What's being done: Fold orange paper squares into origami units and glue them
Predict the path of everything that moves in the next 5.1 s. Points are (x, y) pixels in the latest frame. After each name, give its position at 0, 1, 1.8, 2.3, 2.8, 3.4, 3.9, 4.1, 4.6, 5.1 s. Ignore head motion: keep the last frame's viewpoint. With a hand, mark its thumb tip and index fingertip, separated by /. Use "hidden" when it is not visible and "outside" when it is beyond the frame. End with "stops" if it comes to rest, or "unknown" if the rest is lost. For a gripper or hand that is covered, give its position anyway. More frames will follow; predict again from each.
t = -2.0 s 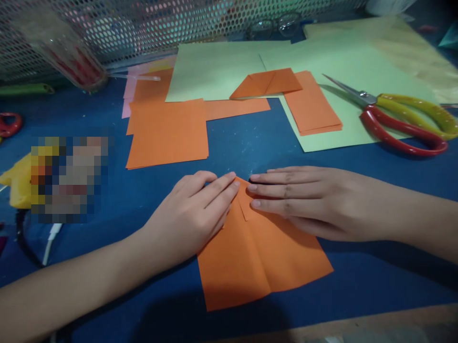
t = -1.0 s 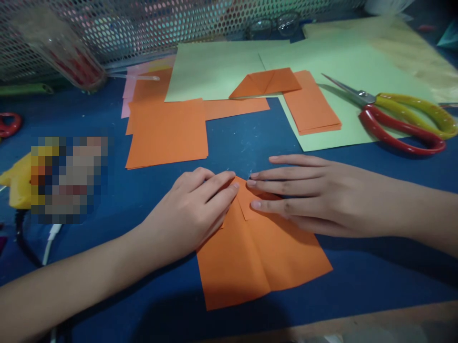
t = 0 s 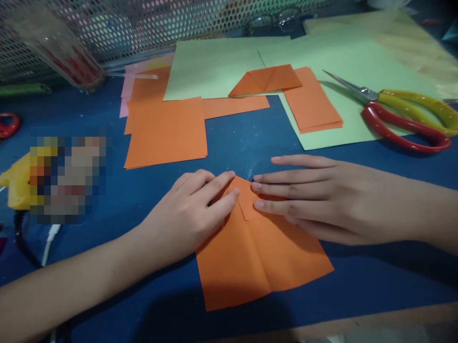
orange paper square with folded corners: (255, 241) (254, 242) (231, 241) stops
left hand: (226, 201)/(232, 196) (227, 200)/(233, 195) (226, 201)/(230, 193) (226, 201)/(229, 192) (227, 202)/(235, 188) (227, 204)/(240, 182) stops
right hand: (287, 216)/(253, 209) (278, 214)/(253, 192) (276, 185)/(256, 179) (276, 195)/(254, 189) (273, 205)/(246, 196) (290, 205)/(256, 205) (296, 208)/(258, 209) (297, 206)/(259, 210) (288, 208)/(260, 210) (283, 208)/(259, 207)

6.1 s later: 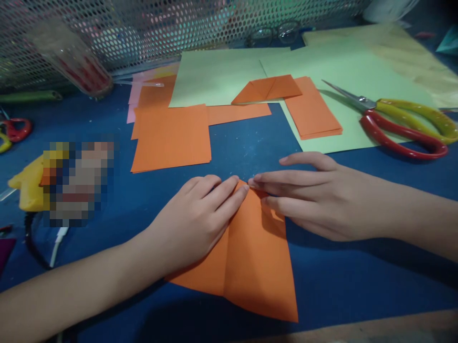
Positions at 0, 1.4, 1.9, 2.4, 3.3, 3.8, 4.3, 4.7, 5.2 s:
orange paper square with folded corners: (235, 245) (234, 252) (259, 253) (260, 250) stops
left hand: (227, 209)/(243, 188) (227, 210)/(238, 197) (225, 201)/(235, 190) (226, 193)/(230, 184) (221, 200)/(231, 189) (223, 198)/(228, 188) (226, 199)/(229, 187) (233, 200)/(230, 187) (227, 199)/(236, 190)
right hand: (285, 202)/(270, 210) (265, 217)/(265, 221) (282, 194)/(257, 196) (274, 212)/(252, 208) (279, 216)/(248, 207) (277, 214)/(246, 204) (285, 214)/(252, 209) (309, 214)/(293, 206) (303, 209)/(318, 224)

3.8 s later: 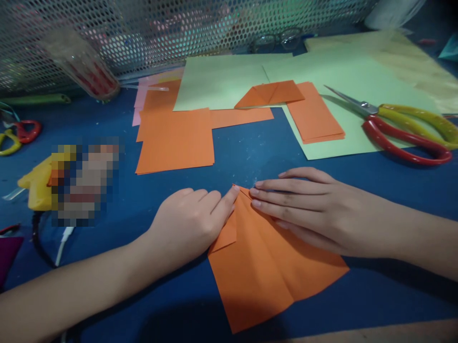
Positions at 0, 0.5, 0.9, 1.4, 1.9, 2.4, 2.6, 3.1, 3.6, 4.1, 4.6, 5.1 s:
orange paper square with folded corners: (265, 252) (264, 252) (266, 253) (266, 253) (263, 260) (249, 184) (263, 195) (308, 231) (268, 213) (271, 214) (259, 232) (256, 230)
left hand: (227, 201)/(232, 190) (231, 202)/(233, 190) (237, 203)/(233, 190) (231, 202)/(240, 193) (241, 219)/(230, 204) (206, 170)/(226, 150) (214, 185)/(236, 172) (265, 288)/(291, 273) (233, 210)/(221, 148) (233, 212)/(246, 186) (253, 239)/(232, 182) (248, 232)/(234, 169)
right hand: (281, 217)/(250, 207) (289, 218)/(256, 212) (312, 218)/(296, 209) (306, 213)/(321, 228) (327, 175)/(298, 176) (304, 217)/(274, 145) (297, 187)/(283, 135) (308, 168)/(296, 174) (304, 222)/(279, 204) (303, 243)/(264, 250) (313, 247)/(264, 263) (293, 243)/(255, 248)

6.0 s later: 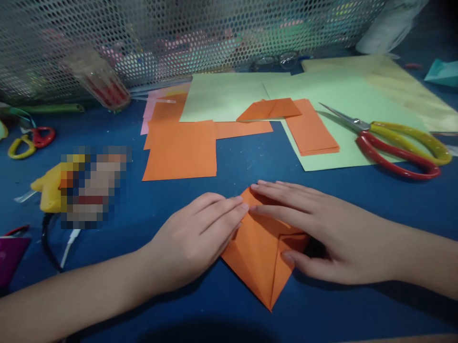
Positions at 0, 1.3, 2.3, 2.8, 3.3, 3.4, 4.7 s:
left hand: (235, 224)/(250, 213) (240, 232)/(253, 223) (247, 241)/(248, 233) (247, 239)/(247, 233) (250, 239)/(248, 234) (251, 239)/(248, 234) (244, 242)/(249, 234)
right hand: (284, 244)/(252, 210) (283, 243)/(258, 209) (278, 246)/(248, 203) (277, 244)/(248, 202) (278, 245)/(247, 202) (278, 245)/(247, 202) (275, 231)/(254, 189)

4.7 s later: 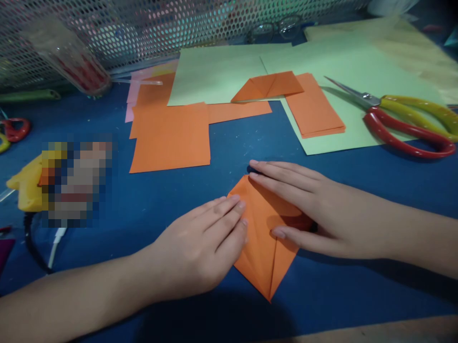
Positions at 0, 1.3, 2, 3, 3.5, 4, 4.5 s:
left hand: (239, 236)/(245, 227) (241, 238)/(248, 227) (241, 237)/(250, 226) (247, 239)/(247, 229) (245, 239)/(247, 231) (245, 239)/(246, 229) (228, 211)/(244, 224)
right hand: (273, 222)/(250, 177) (273, 223)/(244, 187) (273, 229)/(244, 192) (262, 229)/(243, 179) stops

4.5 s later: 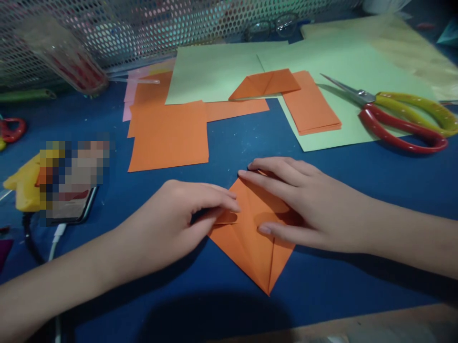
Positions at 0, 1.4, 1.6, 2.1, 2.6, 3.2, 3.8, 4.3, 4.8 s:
left hand: (226, 206)/(241, 219) (224, 216)/(243, 184) (225, 217)/(246, 187) (224, 215)/(246, 186) (227, 215)/(244, 185) (239, 217)/(242, 180) (231, 213)/(240, 179) (242, 220)/(244, 176) (242, 216)/(242, 174)
right hand: (259, 223)/(239, 177) (259, 223)/(240, 175) (259, 224)/(238, 176) (258, 223)/(238, 176) (258, 223)/(238, 175) (258, 223)/(238, 175) (261, 222)/(230, 210) (260, 222)/(239, 186) (261, 220)/(237, 181)

